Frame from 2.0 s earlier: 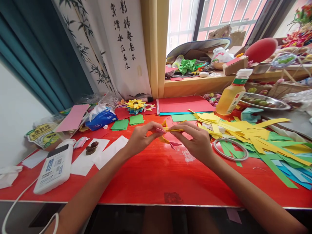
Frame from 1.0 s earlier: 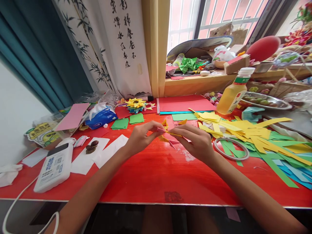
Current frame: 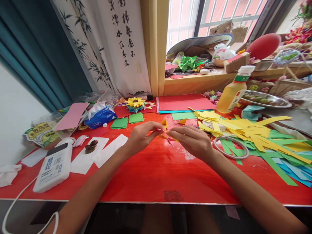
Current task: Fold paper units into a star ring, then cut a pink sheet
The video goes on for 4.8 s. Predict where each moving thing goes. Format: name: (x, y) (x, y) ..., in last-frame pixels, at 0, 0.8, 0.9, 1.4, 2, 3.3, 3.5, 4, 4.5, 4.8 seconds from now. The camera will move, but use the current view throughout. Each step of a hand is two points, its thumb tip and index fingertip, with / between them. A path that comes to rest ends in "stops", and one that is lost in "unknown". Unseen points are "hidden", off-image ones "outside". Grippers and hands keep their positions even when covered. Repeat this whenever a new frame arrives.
yellow and pink paper star ring: (166, 136) (162, 143) (159, 149) (157, 154) (157, 157) (162, 151) (160, 153) (155, 150) (152, 150) (152, 152)
folded yellow paper unit: (171, 136) (170, 128) (171, 130) (170, 137) (169, 138) (165, 132) (166, 134) (160, 130) (158, 134) (160, 135)
left hand: (162, 132)/(164, 130) (163, 132)/(163, 126) (163, 131)/(163, 126) (164, 136)/(165, 131) (166, 140)/(167, 137) (164, 135)/(163, 134) (163, 137)/(163, 131) (160, 130)/(160, 132) (158, 129)/(157, 130) (161, 131)/(161, 133)
right hand: (177, 136)/(167, 135) (172, 131)/(167, 133) (170, 132)/(169, 138) (167, 137)/(168, 146) (165, 140)/(172, 149) (172, 124)/(170, 128) (169, 129)/(167, 126) (163, 136)/(162, 127) (162, 137)/(160, 133) (163, 136)/(163, 135)

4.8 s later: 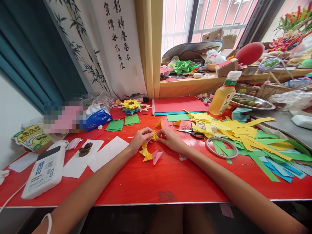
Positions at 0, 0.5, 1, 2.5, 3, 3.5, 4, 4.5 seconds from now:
yellow and pink paper star ring: (147, 154) (148, 154) (150, 155) (160, 132) (158, 131) (156, 131) stops
folded yellow paper unit: (155, 136) (157, 132) (158, 132) (166, 125) (163, 130) (164, 133) (165, 134) (164, 131)
right hand: (158, 138)/(158, 137) (161, 132)/(160, 131) (163, 128)/(161, 131) (168, 128)/(166, 124) (167, 131)/(163, 129) (168, 135)/(160, 134) (169, 136)/(160, 135) (168, 134)/(161, 131)

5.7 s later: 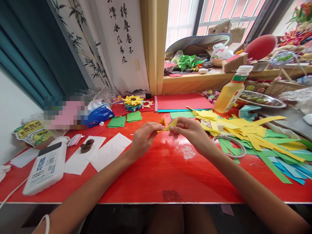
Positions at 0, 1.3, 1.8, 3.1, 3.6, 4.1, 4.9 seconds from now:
yellow and pink paper star ring: (161, 130) (165, 153) (166, 155) (164, 156) (162, 168) (162, 168) (157, 169)
folded yellow paper unit: (171, 125) (162, 134) (163, 136) (158, 139) (156, 148) stops
folded yellow paper unit: (181, 119) (181, 119) (181, 119) (166, 131) (163, 130) (162, 135) (165, 132)
left hand: (159, 132)/(165, 129) (165, 137)/(166, 133) (165, 139)/(167, 135) (164, 133)/(163, 129) (162, 132)/(162, 133) (161, 131)/(162, 126) (159, 153)/(159, 145)
right hand: (171, 127)/(170, 129) (167, 132)/(170, 141) (166, 135)/(167, 142) (170, 130)/(169, 125) (167, 131)/(163, 126) (164, 134)/(161, 130) (165, 131)/(169, 130)

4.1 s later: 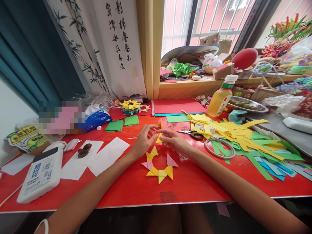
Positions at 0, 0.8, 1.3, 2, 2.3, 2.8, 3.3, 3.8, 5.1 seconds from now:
yellow and pink paper star ring: (159, 170) (155, 171) (157, 143) (160, 143) (158, 146) (160, 142) (158, 151) (160, 143) (161, 141)
folded yellow paper unit: (154, 151) (154, 150) (149, 129) (149, 133) (149, 135) (148, 137) (153, 138) (156, 128) (157, 126)
folded yellow paper unit: (159, 138) (162, 136) (171, 127) (164, 131) (162, 133) (167, 127) (168, 127) (171, 125) (168, 129)
left hand: (158, 135)/(160, 130) (156, 156)/(156, 148) (154, 132)/(152, 131) (157, 131)/(156, 130) (158, 131)/(157, 137) (152, 141)/(145, 141) (152, 141)/(149, 139) (156, 131)/(156, 129) (157, 130)/(157, 128)
right hand: (161, 137)/(158, 134) (162, 135)/(165, 134) (174, 125)/(173, 126) (169, 129)/(166, 130) (162, 134)/(161, 135) (168, 128)/(167, 129) (169, 128)/(167, 128) (172, 125)/(169, 125) (173, 129)/(168, 128)

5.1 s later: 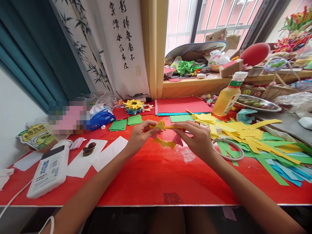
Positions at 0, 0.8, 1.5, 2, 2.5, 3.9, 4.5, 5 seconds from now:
yellow and pink paper star ring: (165, 141) (167, 140) (160, 148) (158, 153) (158, 154) (161, 149) (164, 141) (165, 140)
folded yellow paper unit: (160, 125) (162, 129) (161, 128) (159, 131) (160, 132) (160, 126) stops
left hand: (160, 129)/(160, 127) (162, 133)/(163, 132) (159, 130)/(163, 123) (162, 132)/(164, 132) (162, 133)/(163, 136) (159, 129)/(160, 123) (160, 128)/(160, 126) (160, 128)/(160, 127)
right hand: (177, 129)/(171, 127) (174, 135)/(167, 135) (174, 129)/(169, 127) (171, 132)/(167, 130) (167, 135)/(166, 134) (175, 128)/(171, 128) stops

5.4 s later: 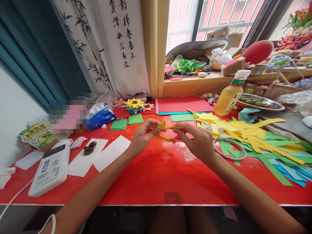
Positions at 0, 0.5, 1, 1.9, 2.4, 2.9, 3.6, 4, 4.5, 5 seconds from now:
yellow and pink paper star ring: (167, 138) (168, 140) (168, 148) (169, 151) (169, 153) (169, 154) (168, 155) (167, 154) (168, 156) (169, 156)
folded yellow paper unit: (161, 127) (162, 128) (164, 129) (165, 131) stops
left hand: (162, 129)/(160, 127) (163, 130)/(162, 128) (165, 132)/(167, 127) (167, 134)/(168, 132) (167, 136)/(168, 132) (167, 135)/(168, 132) (167, 135)/(168, 132) (166, 134)/(167, 131) (167, 136)/(167, 133) (166, 135)/(167, 133)
right hand: (177, 130)/(173, 128) (177, 130)/(172, 129) (174, 131)/(171, 132) (172, 133)/(170, 135) (171, 133)/(171, 135) (172, 133)/(170, 136) (172, 130)/(172, 136) (172, 133)/(169, 136) stops

